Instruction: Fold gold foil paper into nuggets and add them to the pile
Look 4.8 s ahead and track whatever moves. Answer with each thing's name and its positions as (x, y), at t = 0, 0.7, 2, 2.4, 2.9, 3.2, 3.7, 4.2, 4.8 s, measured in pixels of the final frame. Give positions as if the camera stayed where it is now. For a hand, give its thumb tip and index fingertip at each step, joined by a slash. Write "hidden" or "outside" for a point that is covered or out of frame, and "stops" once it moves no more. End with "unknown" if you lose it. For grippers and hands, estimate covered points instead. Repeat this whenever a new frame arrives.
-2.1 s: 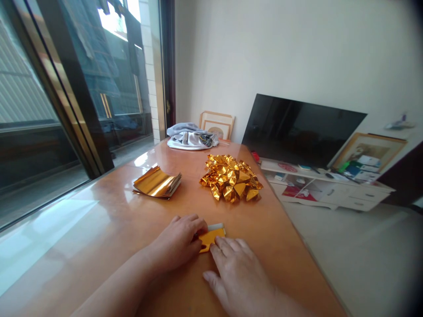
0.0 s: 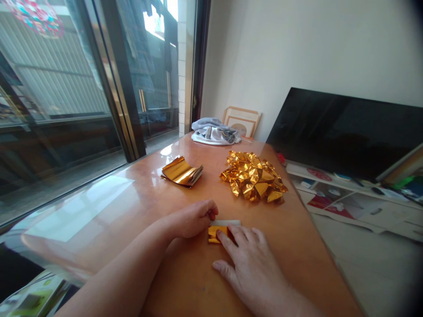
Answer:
left hand: (206, 223)/(216, 219) (208, 222)/(213, 228) (210, 229)/(212, 227) (213, 227)/(218, 235) (217, 223)/(219, 234) (217, 233)/(217, 235) (214, 236)/(217, 234) stops
right hand: (215, 263)/(218, 234) (216, 264)/(219, 233) (232, 255)/(233, 230) (233, 255)/(235, 231) (233, 257)/(235, 230) (233, 260)/(235, 229) (239, 261)/(242, 227) (221, 272)/(222, 242) (242, 261)/(252, 255)

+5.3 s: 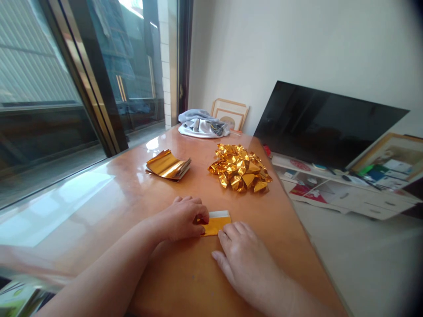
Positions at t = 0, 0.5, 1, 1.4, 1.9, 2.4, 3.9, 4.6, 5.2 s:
gold foil paper sheet: (216, 224) (217, 223) (216, 223) (216, 223) (208, 224) (206, 224) (211, 219) (216, 219) (215, 219)
left hand: (203, 230)/(205, 225) (204, 233)/(207, 226) (202, 229)/(208, 226) (201, 227)/(209, 226) (197, 219)/(208, 223) (196, 219)/(205, 225) (194, 222)/(202, 221) (198, 220)/(199, 220) (197, 216)/(199, 220)
right hand: (216, 252)/(219, 244) (213, 252)/(211, 246) (210, 252)/(203, 244) (205, 254)/(193, 246) (209, 237)/(207, 240) (209, 238)/(205, 233) (216, 231)/(205, 229) (214, 240)/(207, 225) (213, 239)/(207, 225)

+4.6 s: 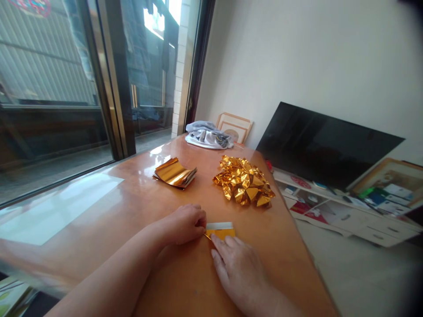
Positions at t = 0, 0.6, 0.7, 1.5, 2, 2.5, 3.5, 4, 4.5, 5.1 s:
left hand: (202, 231)/(203, 230) (202, 226)/(203, 231) (206, 227)/(202, 231) (209, 230)/(213, 236) (206, 229)/(213, 235) (203, 231)/(213, 235) (200, 233)/(208, 230) (197, 232)/(206, 230) (200, 225)/(208, 227) (217, 244)/(215, 242)
right hand: (217, 253)/(211, 237) (217, 253)/(210, 237) (216, 253)/(210, 237) (216, 257)/(211, 239) (220, 267)/(218, 250) (223, 263)/(220, 253) (226, 265)/(221, 253) (226, 266)/(221, 256) unknown

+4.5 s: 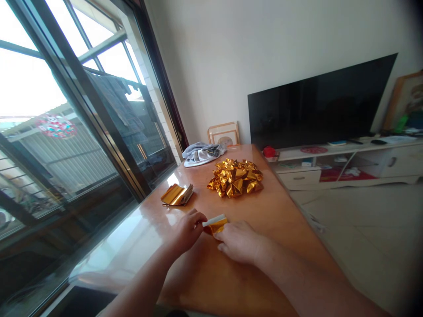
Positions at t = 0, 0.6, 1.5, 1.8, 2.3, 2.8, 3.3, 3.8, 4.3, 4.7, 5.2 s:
left hand: (200, 226)/(207, 225) (216, 235)/(215, 234) (216, 231)/(215, 233) (217, 232)/(214, 232) (221, 236)/(214, 232) (219, 231)/(214, 233) (217, 232)/(214, 233) (219, 233)/(214, 233) (218, 232)/(215, 232) (217, 233)/(220, 231) (217, 231)/(220, 232)

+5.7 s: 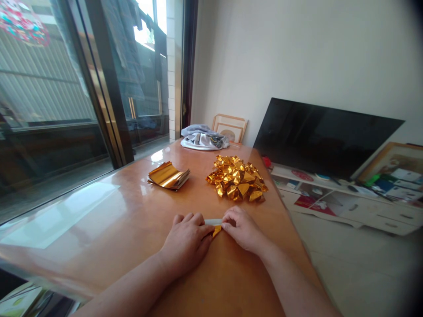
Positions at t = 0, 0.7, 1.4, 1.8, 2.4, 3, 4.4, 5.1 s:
right hand: (224, 224)/(225, 227) (222, 225)/(224, 227) (221, 225)/(224, 227) (222, 225)/(225, 226) (222, 224)/(226, 226) (222, 223)/(227, 226) (228, 245)/(213, 239) (220, 250)/(212, 238)

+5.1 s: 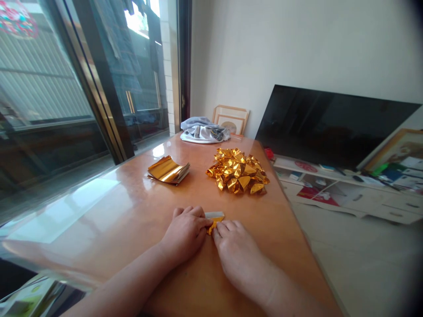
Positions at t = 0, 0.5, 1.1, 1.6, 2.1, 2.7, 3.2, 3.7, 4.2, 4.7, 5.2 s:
left hand: (207, 228)/(214, 230) (206, 229)/(212, 233) (213, 229)/(212, 229) (212, 229)/(211, 229) (212, 229)/(212, 229) (206, 226)/(213, 227) (203, 224)/(206, 213) (203, 225)/(204, 223) stops
right hand: (220, 242)/(213, 231) (219, 248)/(212, 235) (219, 226)/(227, 227) (222, 220)/(227, 219) (224, 218)/(228, 216) (224, 217)/(220, 205) (221, 219)/(215, 208) (221, 221)/(219, 222) (220, 219)/(219, 219) (221, 220)/(223, 221) (223, 218)/(224, 220)

